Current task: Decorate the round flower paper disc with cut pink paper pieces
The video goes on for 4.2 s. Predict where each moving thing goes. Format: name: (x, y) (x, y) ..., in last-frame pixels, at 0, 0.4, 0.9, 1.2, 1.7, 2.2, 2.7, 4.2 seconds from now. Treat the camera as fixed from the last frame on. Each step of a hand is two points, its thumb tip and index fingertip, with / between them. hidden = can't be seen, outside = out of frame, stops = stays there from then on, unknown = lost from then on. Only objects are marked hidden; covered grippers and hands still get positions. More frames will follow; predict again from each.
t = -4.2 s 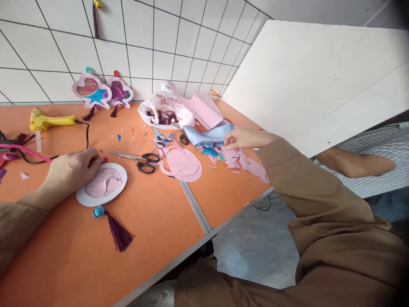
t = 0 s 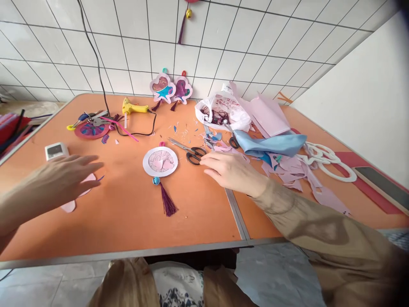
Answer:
round flower paper disc with bell and tassel: (160, 161) (160, 161) (151, 157) (149, 160) (151, 160) (155, 155) (159, 155) (159, 166)
black-handled scissors: (190, 151) (187, 142) (188, 139) (188, 140) (187, 139) (175, 139) stops
right hand: (206, 167)/(200, 167) (190, 152)/(185, 151) (193, 145)/(188, 148) (194, 147)/(188, 150) (195, 148)/(189, 150) (166, 158)/(167, 145) (170, 157)/(172, 150) (163, 149)/(150, 143)

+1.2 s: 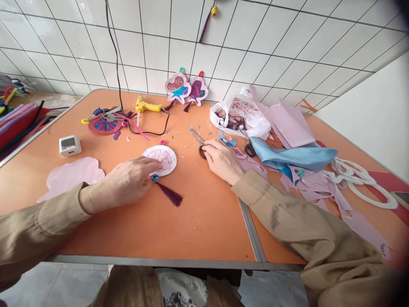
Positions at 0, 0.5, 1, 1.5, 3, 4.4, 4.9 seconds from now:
round flower paper disc with bell and tassel: (160, 160) (161, 161) (167, 156) (171, 157) (170, 169) (169, 170) (169, 173)
black-handled scissors: (201, 142) (201, 142) (190, 142) stops
left hand: (147, 176)/(161, 169) (155, 160)/(150, 147) (171, 154)/(165, 150) (175, 158)/(170, 153) (178, 165)/(173, 165) (178, 157)/(168, 164) (177, 152)/(171, 166)
right hand: (206, 151)/(200, 154) (208, 152)/(200, 154) (178, 161)/(179, 147) (182, 159)/(183, 152) (176, 151)/(162, 143) (173, 154)/(189, 163) (172, 156)/(185, 164)

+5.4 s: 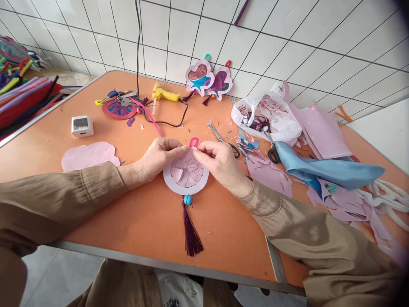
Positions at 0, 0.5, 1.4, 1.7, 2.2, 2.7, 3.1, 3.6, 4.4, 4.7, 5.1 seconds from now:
round flower paper disc with bell and tassel: (186, 171) (187, 164) (185, 165) (184, 166) stops
small heart-shaped pink paper piece: (191, 152) (209, 140) (194, 148) (194, 150) (192, 150) (191, 148) (190, 147) (191, 147) (189, 152) (191, 150) (190, 154)
left hand: (197, 149)/(180, 160) (191, 151)/(181, 158) (199, 154)/(185, 160) (198, 155)/(183, 159) (194, 152)/(183, 157) (197, 153)/(185, 156) (197, 153)/(183, 157) (195, 155)/(184, 157) (192, 142)/(183, 157) (195, 146)/(180, 159) (195, 152)/(184, 157)
right hand: (192, 150)/(203, 161) (208, 137)/(211, 151) (193, 146)/(200, 160) (191, 147)/(197, 164) (195, 148)/(202, 159) (193, 148)/(201, 159) (192, 148)/(199, 155) (195, 145)/(202, 154) (199, 152)/(193, 161) (198, 151)/(193, 159) (195, 155)/(192, 157)

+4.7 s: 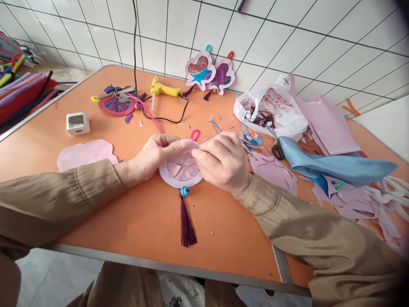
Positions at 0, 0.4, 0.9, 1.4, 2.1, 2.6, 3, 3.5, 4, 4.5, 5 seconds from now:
round flower paper disc with bell and tassel: (182, 164) (181, 164) (182, 164) (182, 163) (185, 161) (184, 164) (185, 165) (185, 167) (187, 163) (191, 162) (189, 167)
left hand: (195, 143)/(180, 157) (196, 149)/(184, 155) (193, 149)/(184, 155) (194, 145)/(186, 155) (192, 140)/(192, 151) (197, 148)/(184, 155) (197, 151)/(182, 158) (195, 153)/(182, 157) unknown
right hand: (199, 148)/(194, 157) (195, 152)/(193, 154) (192, 147)/(201, 157) (198, 152)/(189, 144) (199, 143)/(198, 147) (190, 144)/(195, 148) (189, 144)/(198, 153) (189, 145)/(197, 155) (194, 144)/(201, 153) (191, 142)/(209, 152) (185, 147)/(200, 156)

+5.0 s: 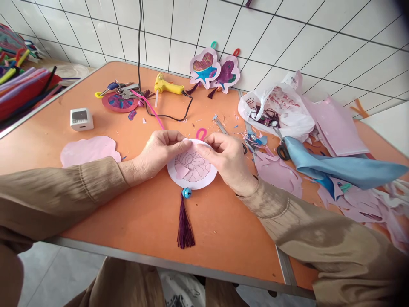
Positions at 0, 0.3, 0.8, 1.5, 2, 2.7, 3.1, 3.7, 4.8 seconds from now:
round flower paper disc with bell and tassel: (192, 165) (193, 160) (190, 157) stops
small heart-shaped pink paper piece: (191, 145) (192, 141) (185, 139) stops
small pink paper petal: (182, 171) (183, 165) (180, 162) (179, 161) (180, 161) (181, 162) (210, 145) (217, 152) (206, 145)
left hand: (196, 144)/(187, 150) (194, 141)/(185, 148) (189, 136)/(180, 146) (190, 136)/(180, 145) (189, 136)/(179, 146) (190, 137)/(176, 148) (188, 136)/(180, 146) (189, 136)/(180, 146) (192, 136)/(183, 147)
right hand: (190, 145)/(204, 154) (197, 142)/(210, 155) (197, 142)/(207, 155) (199, 141)/(204, 151) (209, 133)/(206, 138) (190, 155)/(185, 163) (213, 139)/(213, 147) (215, 146)/(213, 152) (201, 143)/(204, 112)

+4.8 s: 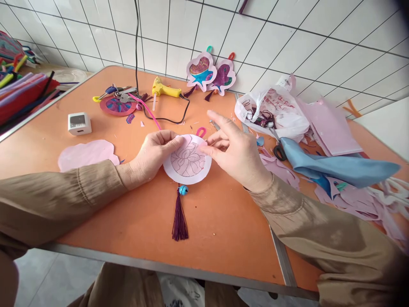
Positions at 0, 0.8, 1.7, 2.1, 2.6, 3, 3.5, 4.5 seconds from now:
round flower paper disc with bell and tassel: (187, 159) (188, 161) (188, 161) (190, 160) (185, 146) (183, 137) (185, 136) (187, 138)
small heart-shaped pink paper piece: (185, 140) (187, 143) (185, 143) (184, 144) (174, 131) (176, 128) (180, 131) (182, 133)
small pink paper petal: (203, 148) (204, 151) (204, 151) (203, 150) (215, 136) (205, 152) (201, 155) (201, 155)
left hand: (190, 139)/(180, 149) (192, 141)/(182, 151) (190, 142)/(180, 149) (190, 143)/(180, 149) (179, 133)/(173, 139) (171, 131)/(166, 134) (174, 131)/(167, 132) (176, 132)/(170, 133)
right hand: (198, 145)/(201, 115) (201, 149)/(196, 119) (201, 147)/(196, 121) (200, 148)/(194, 123) (213, 135)/(207, 126) (197, 151)/(208, 146) (194, 153)/(202, 138) (192, 153)/(198, 154)

